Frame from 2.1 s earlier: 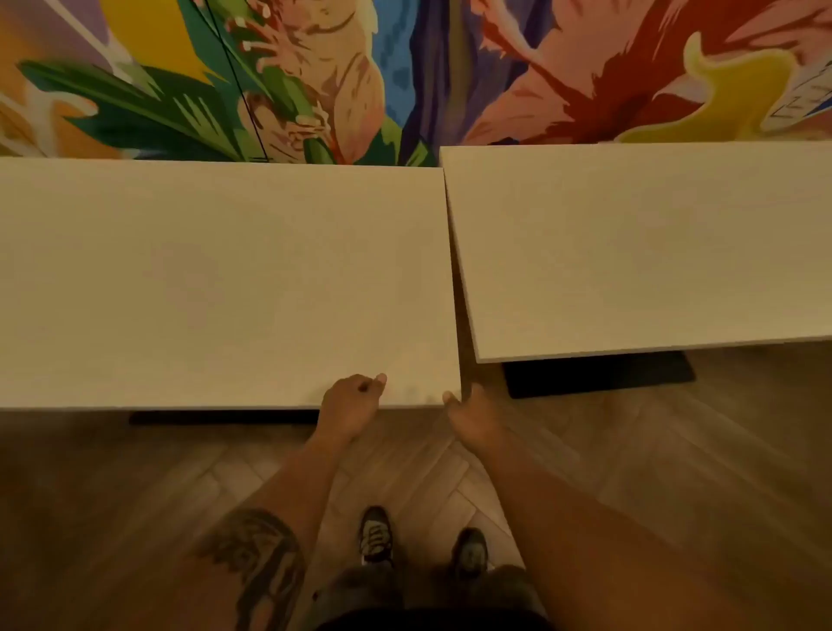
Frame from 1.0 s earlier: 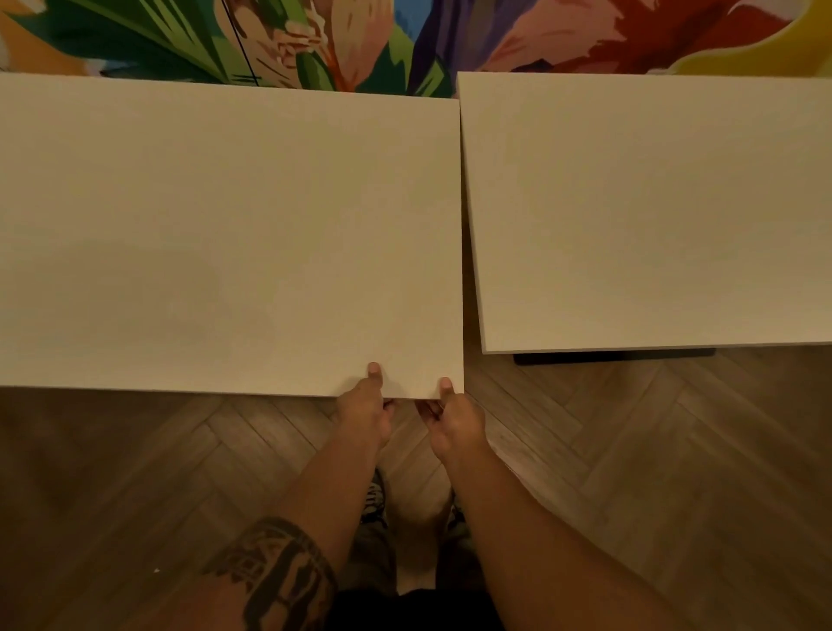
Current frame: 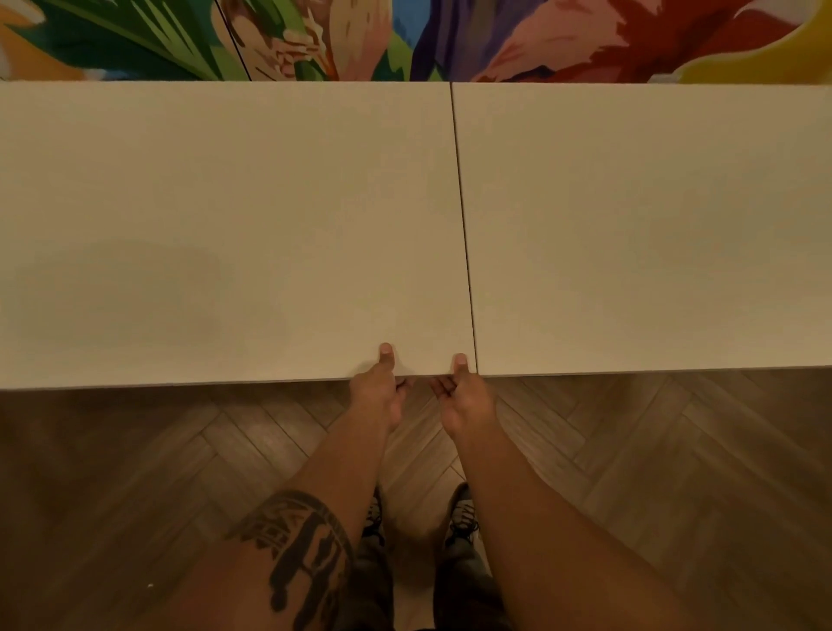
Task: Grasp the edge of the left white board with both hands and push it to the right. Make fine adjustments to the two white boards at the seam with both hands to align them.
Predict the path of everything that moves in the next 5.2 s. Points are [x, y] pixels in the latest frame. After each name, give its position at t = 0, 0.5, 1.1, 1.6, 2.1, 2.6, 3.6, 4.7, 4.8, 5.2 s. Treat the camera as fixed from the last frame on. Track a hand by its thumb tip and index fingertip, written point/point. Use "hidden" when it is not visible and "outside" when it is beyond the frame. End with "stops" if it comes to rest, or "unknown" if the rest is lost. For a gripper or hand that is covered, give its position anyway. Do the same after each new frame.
white rectangular tabletop board: [231, 232] [226, 238] [235, 237] [266, 236] stops
white rectangular tabletop board: [649, 228] [649, 228] [671, 228] [690, 227] [690, 223] [693, 229] [666, 227] [679, 230] stops
left hand: [392, 348]/[393, 357] [393, 353]/[394, 366] [414, 358]/[419, 375] [485, 363]/[484, 378] [505, 358]/[494, 369] [502, 359]/[492, 373] [493, 362]/[485, 375] [496, 372]/[490, 379] [496, 370]/[488, 381] [493, 362]/[472, 377]
right hand: [455, 358]/[447, 364] [453, 370]/[445, 371] [496, 359]/[486, 362] [526, 351]/[513, 354] [522, 347]/[505, 354] [526, 352]/[513, 357] [517, 357]/[513, 359] [504, 360]/[498, 367] stops

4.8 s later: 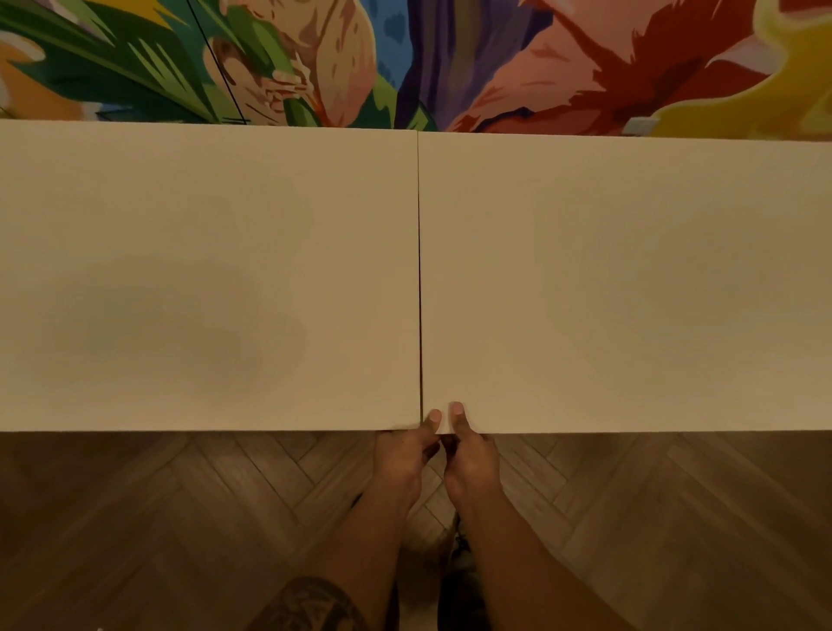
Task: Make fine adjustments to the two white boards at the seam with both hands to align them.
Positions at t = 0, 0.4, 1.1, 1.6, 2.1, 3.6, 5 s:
left hand: [443, 419]/[437, 429] [440, 410]/[423, 422] [396, 395]/[415, 409] [373, 405]/[391, 417] [374, 402]/[390, 418] [378, 395]/[400, 404] [398, 405]/[401, 416]
right hand: [451, 408]/[448, 415] [448, 403]/[446, 410] [455, 400]/[445, 406] [405, 417]/[396, 423] [402, 409]/[401, 420] [446, 403]/[429, 409] [435, 406]/[424, 416]

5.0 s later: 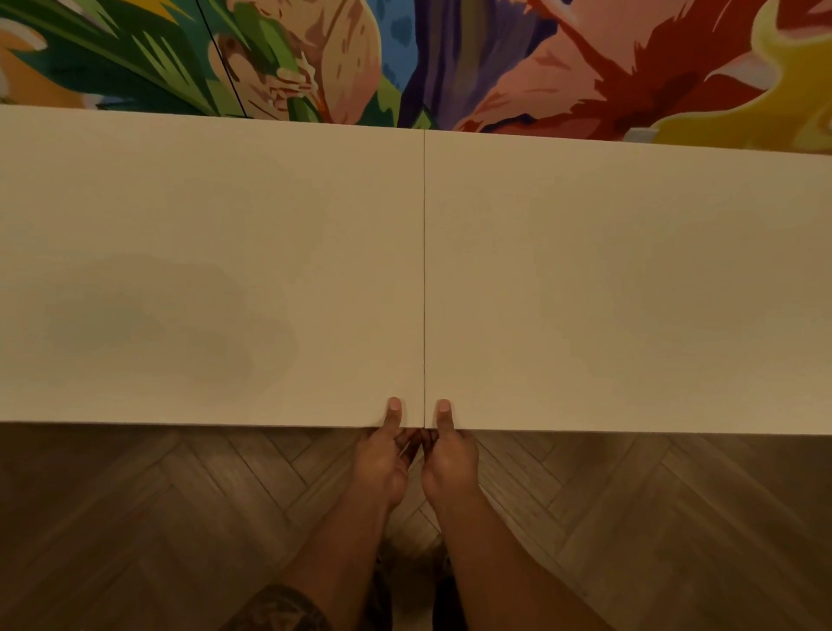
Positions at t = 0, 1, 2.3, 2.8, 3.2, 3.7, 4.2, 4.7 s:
left hand: [400, 404]/[403, 415] [405, 402]/[404, 418] [410, 400]/[414, 406] stops

